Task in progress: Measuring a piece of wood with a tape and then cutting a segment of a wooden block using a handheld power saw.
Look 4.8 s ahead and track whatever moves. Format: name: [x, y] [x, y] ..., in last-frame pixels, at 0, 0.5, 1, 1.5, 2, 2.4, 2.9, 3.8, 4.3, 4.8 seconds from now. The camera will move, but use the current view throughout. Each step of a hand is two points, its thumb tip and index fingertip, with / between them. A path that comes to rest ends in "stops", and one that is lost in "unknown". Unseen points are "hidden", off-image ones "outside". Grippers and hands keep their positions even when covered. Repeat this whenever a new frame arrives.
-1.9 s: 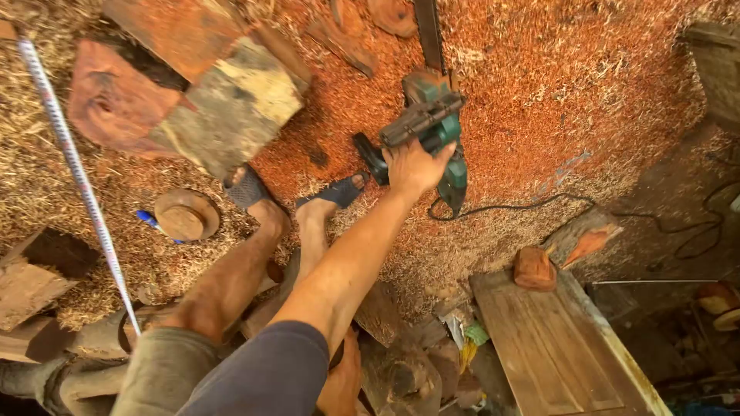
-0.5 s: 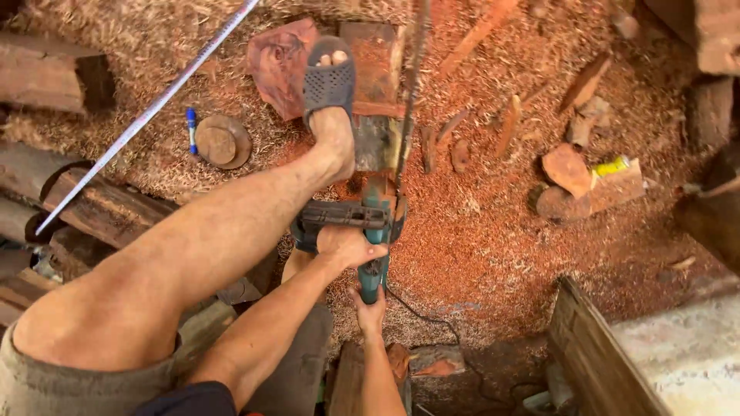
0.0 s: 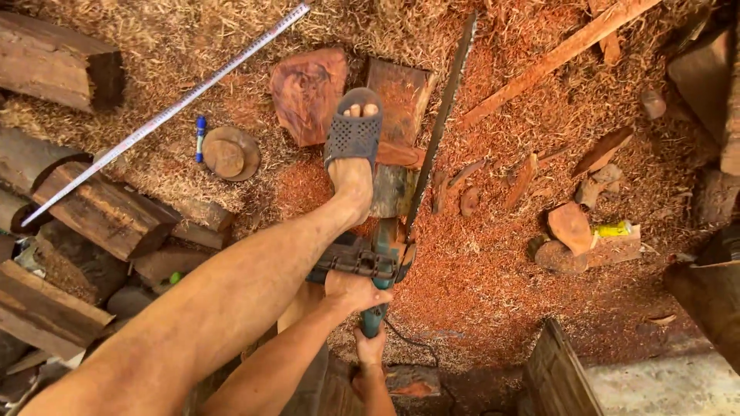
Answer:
left hand: [383, 295]/[372, 286] [388, 285]/[376, 287] [387, 279]/[372, 280] [390, 284]/[373, 286] [390, 284]/[376, 270] [392, 281]/[375, 276] [394, 277]/[375, 268] [388, 274]/[370, 277] [385, 269]/[365, 275] [397, 279]/[378, 277]

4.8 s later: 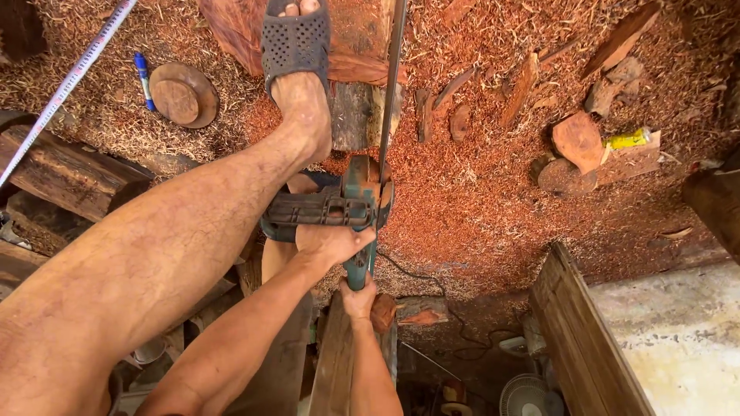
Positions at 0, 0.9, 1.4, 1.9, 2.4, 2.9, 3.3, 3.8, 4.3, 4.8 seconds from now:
left hand: [372, 230]/[353, 229] [374, 226]/[354, 236] [374, 225]/[354, 233] [372, 226]/[350, 237] [376, 225]/[355, 233] [379, 226]/[357, 230] [379, 223]/[354, 232] [384, 219]/[357, 225] [387, 220]/[362, 224] [381, 219]/[360, 220]

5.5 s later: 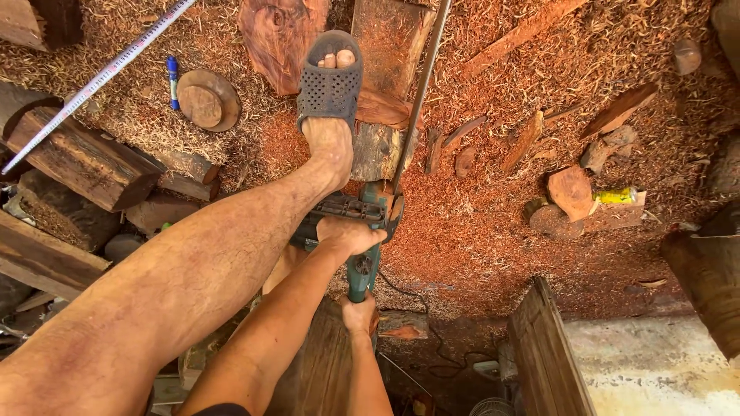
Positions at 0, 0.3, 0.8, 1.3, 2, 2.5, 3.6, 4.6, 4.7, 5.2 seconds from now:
teal electric chainsaw: [379, 201] [380, 202] [381, 204] [377, 213] [370, 206] [371, 204] [378, 206] [366, 200] stops
left hand: [385, 233]/[359, 243] [385, 232]/[359, 245] [388, 233]/[358, 240] [386, 240]/[364, 223] [377, 235]/[359, 221] [381, 236]/[362, 228] [386, 231]/[364, 219] [374, 225]/[355, 209] [373, 224]/[353, 209] [371, 223]/[350, 206]
right hand: [343, 296]/[349, 295] [344, 302]/[350, 300] [343, 305]/[350, 305] [344, 295]/[350, 289] [342, 270]/[350, 262] [338, 265]/[346, 256] [332, 287]/[338, 283] [327, 258]/[335, 252] [326, 255]/[334, 248] [329, 252]/[338, 238]

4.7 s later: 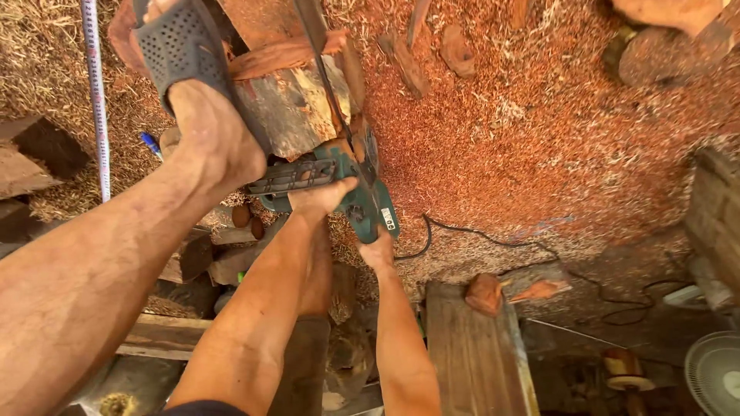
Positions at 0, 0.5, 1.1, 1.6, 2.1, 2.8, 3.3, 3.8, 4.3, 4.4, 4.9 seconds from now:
teal electric chainsaw: [349, 158] [347, 159] [348, 159] [352, 157] [363, 153] [378, 149] [399, 137] [410, 135] [425, 130] stops
small reddish wood offcut: hidden hidden hidden hidden hidden [408, 20] [408, 20] [485, 49] [475, 196] [453, 207] [384, 223]
left hand: [358, 183]/[337, 178] [359, 182]/[337, 177] [358, 178]/[333, 168] [362, 179]/[342, 172] [366, 176]/[340, 174] [384, 178]/[367, 182] [406, 180]/[383, 162] [420, 175]/[394, 184] [436, 217]/[443, 149] [427, 241]/[445, 187] [300, 224]/[284, 207]
right hand: [357, 241]/[365, 230] [359, 236]/[364, 218] [360, 238]/[364, 221] [361, 238]/[365, 225] [364, 242]/[369, 230] [380, 238]/[388, 221] [439, 46]/[497, 5] [495, 71]/[502, 59] [496, 238]/[485, 222] [477, 249]/[478, 228] [380, 301]/[396, 237]

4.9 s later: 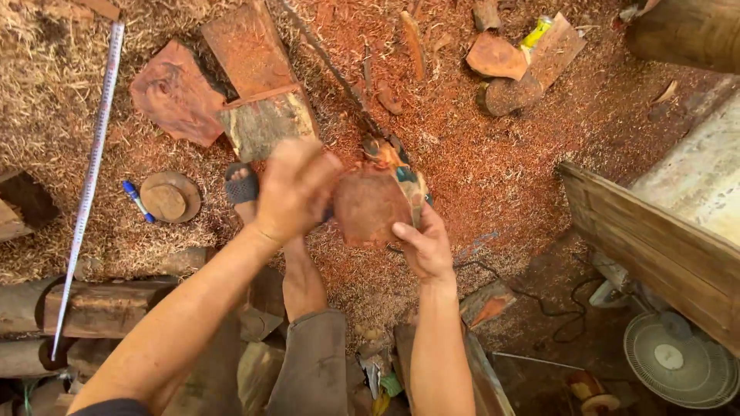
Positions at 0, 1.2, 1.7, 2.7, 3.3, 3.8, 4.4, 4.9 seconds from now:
large reddish log block with bark: [268, 122] [272, 133] [228, 149] [265, 183] [298, 161] [284, 206] [278, 175] [269, 178]
small reddish wood offcut: [376, 208] [462, 111] stops
left hand: [329, 189]/[332, 161] [240, 111]/[221, 132] [163, 132]/[183, 125] [187, 164]/[216, 151] [221, 166]/[240, 138] [223, 218]/[215, 170] [224, 155]/[224, 137] [213, 160]/[233, 165]
right hand: [396, 229]/[397, 192] [323, 160]/[349, 148] [259, 151]/[281, 139] [322, 150]/[321, 152] [347, 143]/[347, 140] [353, 171]/[327, 176] [328, 170]/[319, 163] [304, 147]/[315, 146]

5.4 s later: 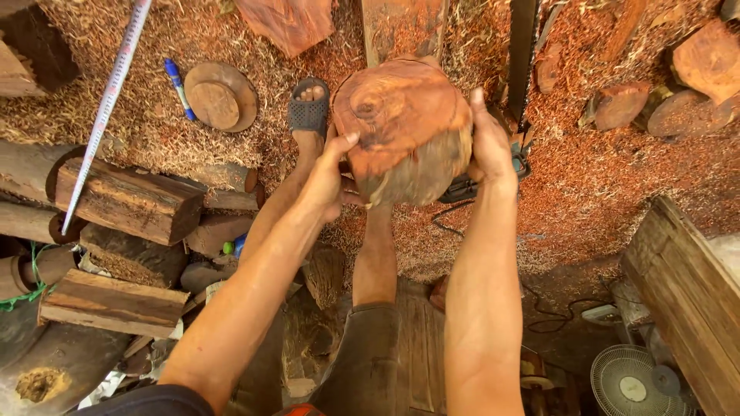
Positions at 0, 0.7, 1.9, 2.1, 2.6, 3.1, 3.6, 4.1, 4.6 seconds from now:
teal electric chainsaw: [512, 144] [512, 144] [512, 144] [512, 144] [499, 161] [511, 221] [499, 252] [490, 232] [485, 197]
large reddish log block with bark: [402, 129] [397, 95] [488, 100] [485, 103] [544, 119] [522, 109] [540, 91] [547, 98] [537, 97]
left hand: [352, 134]/[355, 125] [351, 93]/[330, 90] [471, 157]/[446, 69] [478, 181]/[505, 104] [491, 167]/[532, 73] [488, 141]/[514, 58] [503, 126]/[526, 41] [507, 135]/[534, 51] [549, 264]/[509, 245]
right hand: [482, 92]/[461, 103] [450, 83]/[463, 74] [525, 124]/[543, 122] [531, 140]/[537, 133] [480, 185]/[477, 175] [497, 236]/[490, 223] [484, 260]/[484, 262] [476, 247]/[472, 236] [465, 228]/[457, 222]

